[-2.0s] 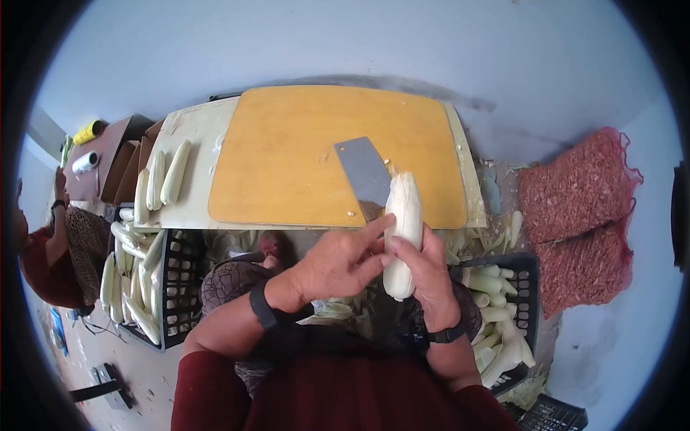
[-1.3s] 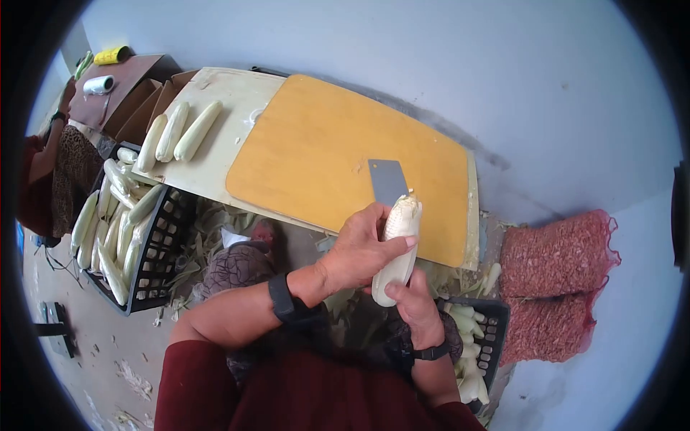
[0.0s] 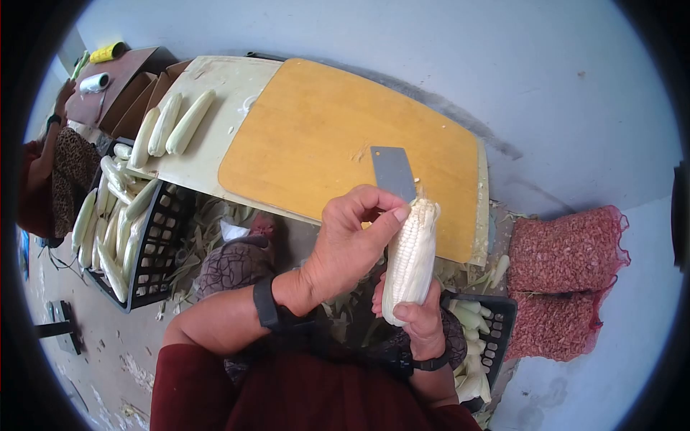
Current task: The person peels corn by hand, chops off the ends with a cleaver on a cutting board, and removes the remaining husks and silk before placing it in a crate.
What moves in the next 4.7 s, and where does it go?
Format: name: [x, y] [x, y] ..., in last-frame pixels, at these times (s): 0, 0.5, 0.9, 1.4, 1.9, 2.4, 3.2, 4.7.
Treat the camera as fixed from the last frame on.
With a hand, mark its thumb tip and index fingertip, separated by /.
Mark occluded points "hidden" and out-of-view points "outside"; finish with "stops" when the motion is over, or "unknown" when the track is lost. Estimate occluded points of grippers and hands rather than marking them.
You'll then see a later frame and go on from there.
pale ear of corn: [412, 261] [415, 252] [416, 251] [415, 257] [427, 252] [394, 248] [331, 197] [330, 197]
steel cleaver with black handle: [395, 179] [395, 179] [395, 179] [395, 179] [395, 179] [395, 179] [396, 193] [382, 192]
left hand: [400, 214]/[403, 209] [391, 208]/[392, 220] [397, 226]/[401, 237] [408, 216]/[415, 221] [413, 245]/[413, 255] [414, 258]/[407, 248] [334, 214]/[349, 179] [332, 210]/[342, 174]
right hand: [400, 308]/[384, 283] [403, 289]/[387, 268] [409, 283]/[387, 263] [412, 300]/[382, 274] [426, 285]/[396, 264] [416, 263]/[381, 257] [376, 249]/[397, 242] [383, 250]/[381, 248]

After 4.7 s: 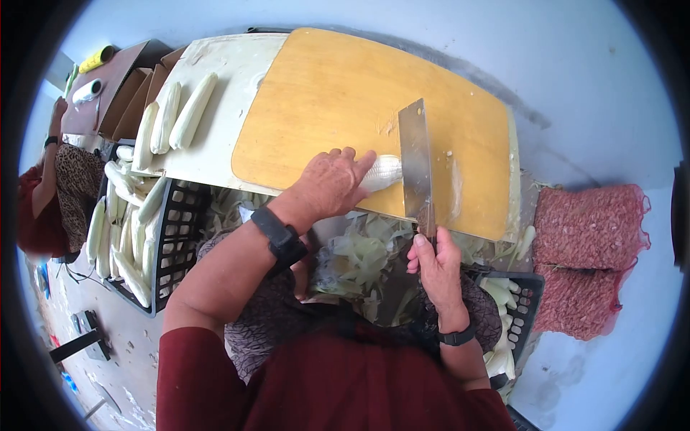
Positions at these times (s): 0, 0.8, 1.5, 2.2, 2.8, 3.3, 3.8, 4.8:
pale ear of corn: [358, 179] [358, 180] [358, 179] [359, 179] [362, 178] [364, 179] [364, 178] [430, 157]
steel cleaver with black handle: [417, 172] [422, 171] [424, 172] [424, 173] [423, 167] [418, 167] [420, 163] [438, 162]
left hand: [361, 192]/[370, 153] [363, 198]/[369, 158] [366, 195]/[369, 157] [366, 192]/[370, 159] [365, 189]/[368, 163] [367, 190]/[372, 162] [366, 192]/[370, 159] [426, 197]/[428, 152]
right hand: [419, 236]/[416, 232] [432, 236]/[427, 233] [429, 238]/[427, 236] [435, 235]/[432, 244] [432, 228]/[434, 238] [425, 224]/[430, 233] [426, 222]/[433, 226] [411, 227]/[434, 196]

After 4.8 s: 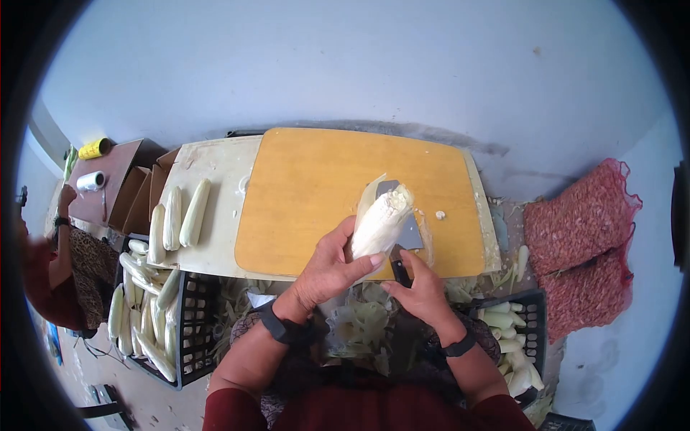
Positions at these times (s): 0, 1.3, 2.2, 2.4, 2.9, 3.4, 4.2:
pale ear of corn: [378, 228] [397, 280] [385, 270] [377, 267] [369, 280] [372, 282] [369, 290]
left hand: [380, 259]/[378, 224] [393, 248]/[412, 244] [377, 241]/[389, 241] [370, 242]/[380, 238] [369, 254]/[369, 228] [366, 247]/[382, 234] [345, 234]/[371, 253]
right hand: [389, 284]/[404, 253] [390, 313]/[403, 284] [381, 300]/[384, 282] [378, 297]/[368, 281] [386, 315]/[365, 295] [386, 319]/[366, 295] [386, 322]/[362, 304]

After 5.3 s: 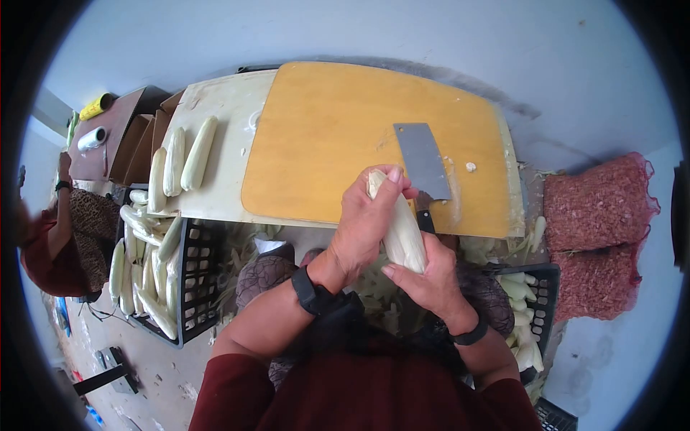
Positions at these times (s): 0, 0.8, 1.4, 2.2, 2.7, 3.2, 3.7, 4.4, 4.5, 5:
pale ear of corn: [397, 222] [401, 234] [421, 216] [416, 256] [428, 279] [430, 285] [426, 288] [428, 290] [427, 287] [413, 244]
left hand: [392, 169]/[402, 171] [373, 165]/[410, 191] [407, 191]/[432, 200] [423, 235]/[439, 247] [435, 261]/[446, 277] [438, 265]/[451, 284] [435, 266]/[452, 286] [434, 256]/[455, 284] [428, 251]/[451, 280] [414, 220]/[433, 224]
right hand: [387, 270]/[406, 241] [397, 278]/[419, 240] [419, 243]/[438, 225] [445, 236]/[437, 213] [468, 245]/[436, 216] [475, 242]/[442, 225] [469, 243]/[444, 231] [478, 240]/[457, 242] [479, 235]/[458, 240] [455, 214]/[439, 206]

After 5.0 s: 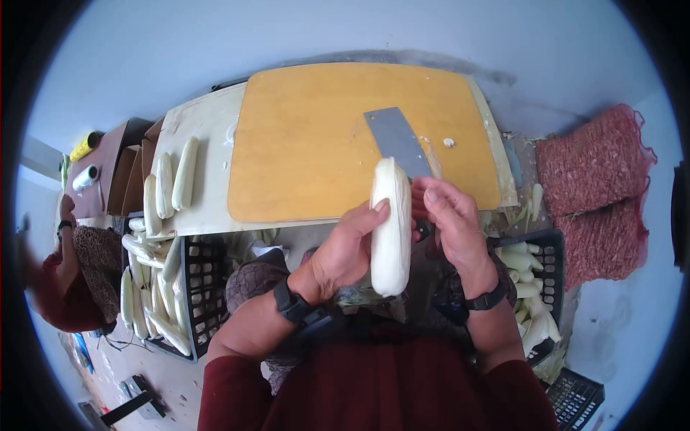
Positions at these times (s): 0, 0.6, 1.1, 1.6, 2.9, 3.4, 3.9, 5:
pale ear of corn: [390, 227] [368, 208] [378, 209] [386, 217] [395, 228] [397, 234] [400, 234] [383, 210]
left hand: [385, 202]/[409, 204] [365, 189]/[375, 186] [367, 203]/[383, 188] [395, 224]/[392, 195] [410, 239]/[402, 205] [412, 244]/[409, 211] [414, 245]/[411, 211] [375, 187]/[387, 186]
right hand: [429, 191]/[413, 185] [393, 227]/[393, 217] [402, 225]/[401, 219] [404, 217]/[407, 211] [413, 218]/[415, 210] [412, 212]/[413, 196] [425, 204]/[422, 197] [479, 188]/[465, 189]

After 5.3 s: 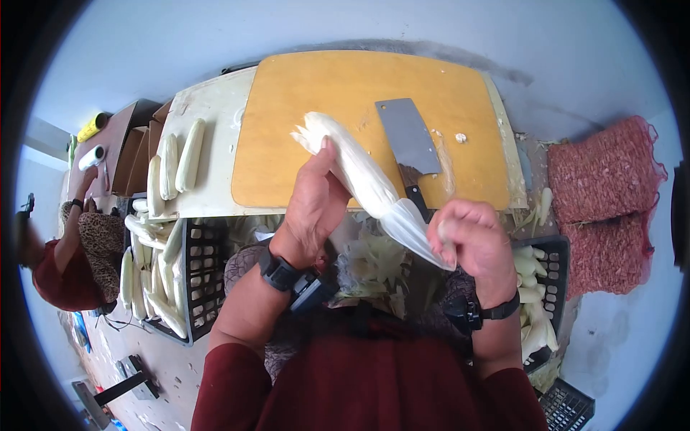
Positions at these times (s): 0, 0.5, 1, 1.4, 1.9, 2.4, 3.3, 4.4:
pale ear of corn: [350, 166] [345, 161] [364, 167] [365, 173] [362, 173] [355, 174] [385, 187] [361, 193]
white corn husk leaf: [418, 236] [396, 224] [389, 257] [400, 276] [407, 281] [444, 203] [496, 169] [496, 169]
left hand: [328, 136]/[350, 136] [325, 138]/[343, 132] [350, 148]/[365, 141] [348, 149]/[367, 147] [341, 145]/[361, 144] [318, 147]/[354, 143] [358, 178]/[383, 208] [385, 222]/[372, 192]
right hand: [448, 221]/[441, 235] [425, 214]/[428, 176] [378, 233]/[386, 216] [379, 243]/[390, 241] [388, 236]/[398, 242] [464, 185]/[471, 162] [404, 214]/[411, 187] [400, 207]/[421, 194]

